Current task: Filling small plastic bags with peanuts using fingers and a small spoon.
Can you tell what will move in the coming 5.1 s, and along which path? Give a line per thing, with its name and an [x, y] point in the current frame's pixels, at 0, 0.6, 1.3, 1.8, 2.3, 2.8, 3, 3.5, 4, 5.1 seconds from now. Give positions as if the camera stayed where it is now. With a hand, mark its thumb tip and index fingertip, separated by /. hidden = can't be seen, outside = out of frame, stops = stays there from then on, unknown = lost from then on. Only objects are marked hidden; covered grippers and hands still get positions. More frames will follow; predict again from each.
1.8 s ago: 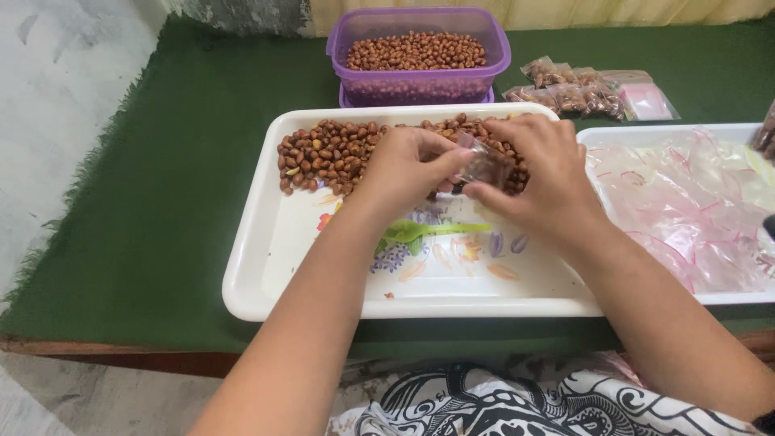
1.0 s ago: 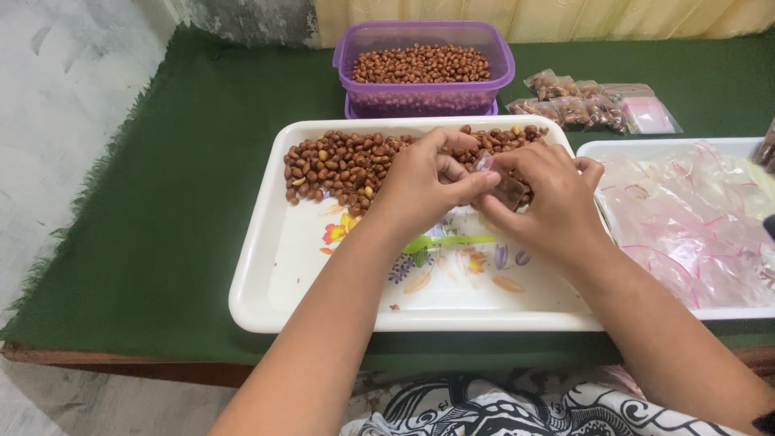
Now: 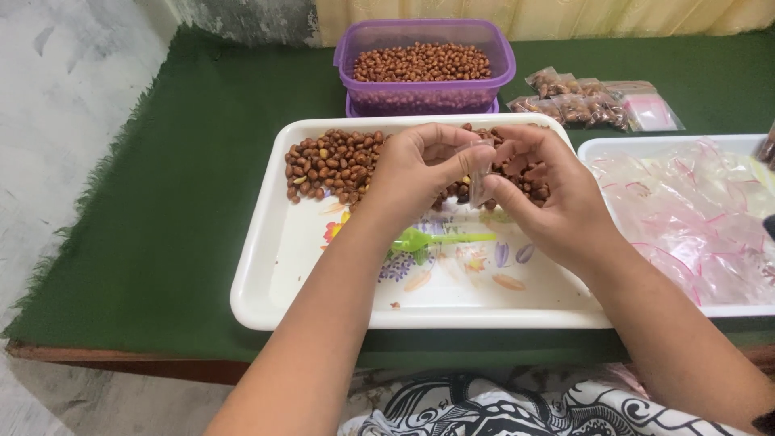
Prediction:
small clear zip bag: [481, 172] [475, 167] [386, 136] [378, 153] [377, 155] [379, 167] [378, 169] [395, 173] [407, 185] [381, 156]
small green plastic spoon: [443, 239] [443, 239] [435, 243] [452, 220] [446, 206] [455, 189] [454, 183] [459, 167] [457, 171] [465, 196]
left hand: [493, 155]/[478, 143] [497, 183]/[485, 155] [424, 138]/[402, 129] [407, 162]/[386, 133] [403, 164]/[385, 139] [402, 179]/[387, 149] [402, 185]/[389, 150] [421, 192]/[409, 156] [429, 199]/[423, 168] [409, 165]/[388, 138]
right hand: [478, 188]/[491, 131] [487, 181]/[478, 177] [467, 247]/[463, 238] [486, 223]/[480, 218] [468, 210]/[462, 205] [487, 197]/[483, 191] [491, 186]/[484, 185] [506, 165]/[496, 163] [495, 159]/[484, 165] [504, 205]/[488, 199]

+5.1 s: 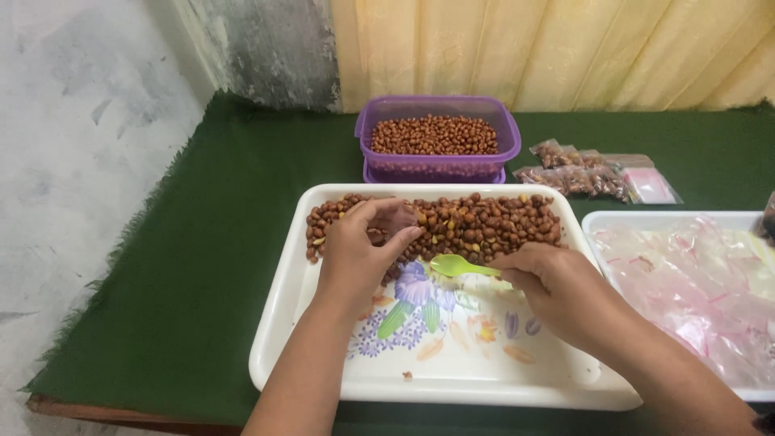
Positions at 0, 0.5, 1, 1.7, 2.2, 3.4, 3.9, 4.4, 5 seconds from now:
small clear zip bag: [395, 223] [400, 217] [390, 214] [403, 229] [396, 223] [372, 213] [379, 217] [406, 231] [376, 214]
small green plastic spoon: [473, 269] [470, 267] [462, 258] [478, 231] [475, 213] [445, 274] [451, 262] [470, 214] [459, 267]
left hand: [421, 232]/[402, 206] [421, 230]/[412, 201] [417, 217]/[400, 197] [432, 238]/[417, 213] [421, 228]/[407, 204] [397, 216]/[378, 197] [405, 221]/[387, 199] [422, 246]/[415, 208] [398, 215]/[382, 193]
right hand: [512, 273]/[496, 265] [497, 271]/[494, 273] [484, 261]/[481, 263] [501, 238]/[497, 237] [494, 218]/[493, 213] [467, 273]/[460, 275] [472, 267]/[467, 265] [497, 222]/[489, 213] [492, 266]/[483, 267]

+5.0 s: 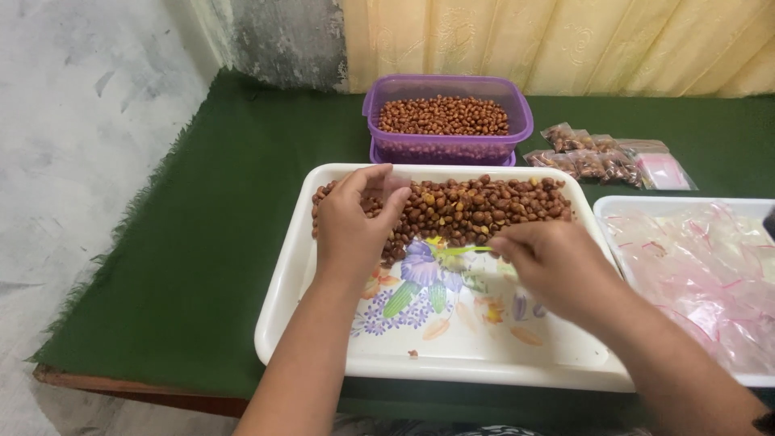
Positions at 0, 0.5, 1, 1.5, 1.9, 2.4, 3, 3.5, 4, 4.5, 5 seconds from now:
small clear zip bag: [385, 194] [389, 199] [394, 200] [416, 211] [407, 205] [400, 200] [402, 201] [408, 207] [420, 216] [417, 214] [395, 201]
small green plastic spoon: [469, 249] [459, 248] [478, 223] [480, 193] [495, 202] [484, 255] [487, 251] [499, 210] [478, 201] [483, 196] [477, 252]
left hand: [408, 195]/[391, 173] [411, 197]/[393, 174] [418, 205]/[400, 171] [435, 225]/[425, 183] [426, 216]/[410, 177] [422, 204]/[407, 175] [422, 206]/[409, 174] [426, 217]/[417, 182] [438, 231]/[432, 190] [434, 225]/[427, 185] [416, 202]/[399, 172]
right hand: [503, 249]/[494, 250] [477, 251]/[474, 250] [502, 233]/[499, 233] [504, 202]/[495, 198] [521, 208]/[517, 204] [510, 260]/[510, 264] [510, 261]/[506, 264] [526, 219]/[521, 214] [498, 207]/[496, 209] [505, 203]/[499, 199] [504, 258]/[501, 254]

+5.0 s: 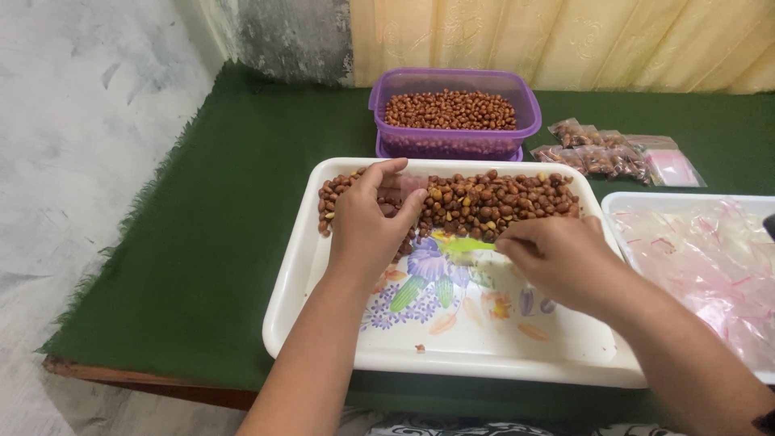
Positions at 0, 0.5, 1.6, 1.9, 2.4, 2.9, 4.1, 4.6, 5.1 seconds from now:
small clear zip bag: [401, 194] [402, 192] [401, 191] [402, 193] [431, 213] [432, 214] [404, 193] [427, 209] [428, 211]
small green plastic spoon: [482, 246] [473, 239] [460, 240] [485, 210] [494, 200] [489, 191] [474, 219] [491, 193] [488, 197]
left hand: [422, 195]/[406, 165] [423, 196]/[406, 165] [420, 193]/[404, 162] [422, 197]/[407, 165] [442, 231]/[441, 182] [445, 230]/[443, 184] [420, 188]/[396, 152] [447, 218]/[427, 168] [446, 222]/[428, 172]
right hand: [509, 253]/[506, 249] [490, 243]/[492, 238] [476, 245]/[470, 249] [512, 219]/[505, 214] [510, 199]/[510, 209] [511, 196]/[507, 193] [488, 227]/[485, 224] [506, 201]/[501, 198] [501, 202]/[502, 198]

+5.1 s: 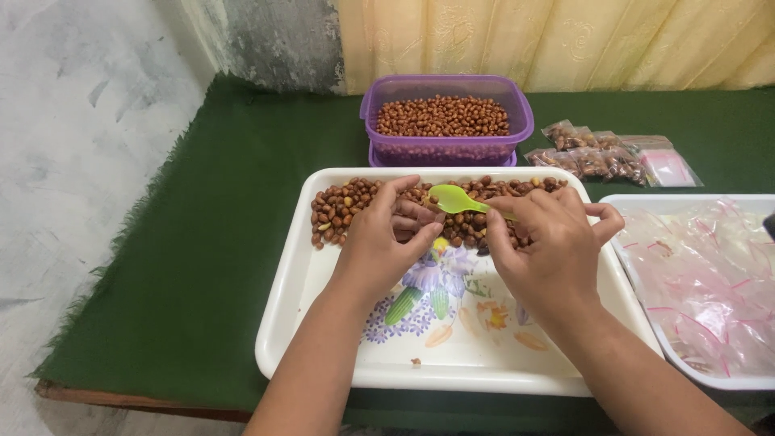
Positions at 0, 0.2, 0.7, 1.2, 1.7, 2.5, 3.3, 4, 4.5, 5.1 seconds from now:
small clear zip bag: [417, 222] [415, 220] [414, 218] [386, 204] [401, 205] [463, 213] [475, 214] [478, 217] stops
small green plastic spoon: [476, 206] [476, 205] [474, 202] [462, 223] [465, 254] [488, 257] stops
left hand: [435, 232]/[415, 181] [435, 230]/[415, 180] [434, 227]/[415, 179] [403, 197]/[386, 163] [415, 213]/[408, 180] [485, 228]/[471, 180] [483, 226]/[477, 208] [482, 217]/[480, 211] [477, 214]/[476, 213] [473, 214]/[469, 216]
right hand: [490, 211]/[491, 206] [490, 212]/[492, 207] [481, 207]/[487, 203] [479, 225]/[479, 224] [479, 236]/[474, 200] [480, 233]/[476, 214] [497, 217]/[492, 203] [497, 222]/[494, 217] [494, 219]/[492, 219] [489, 220]/[492, 219]

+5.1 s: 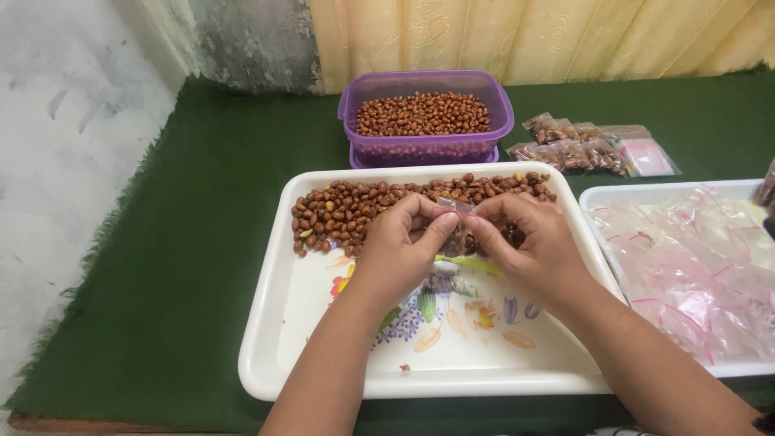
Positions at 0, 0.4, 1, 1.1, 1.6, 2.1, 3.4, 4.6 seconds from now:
small clear zip bag: [454, 225] [444, 234] [452, 227] [451, 227] [450, 229] [445, 233] [443, 243] [446, 223]
left hand: [452, 218]/[449, 220] [456, 222]/[445, 231] [445, 213]/[451, 221] [442, 207]/[452, 218] [440, 207]/[451, 226] [437, 214]/[449, 230] [440, 224]/[447, 229] [437, 204]/[433, 193]
right hand: [468, 224]/[471, 223] [485, 216]/[482, 215] [469, 222]/[464, 220] [473, 220]/[468, 219] [472, 225]/[464, 213] [461, 245]/[453, 218] [459, 254]/[450, 241] [475, 215]/[468, 213]

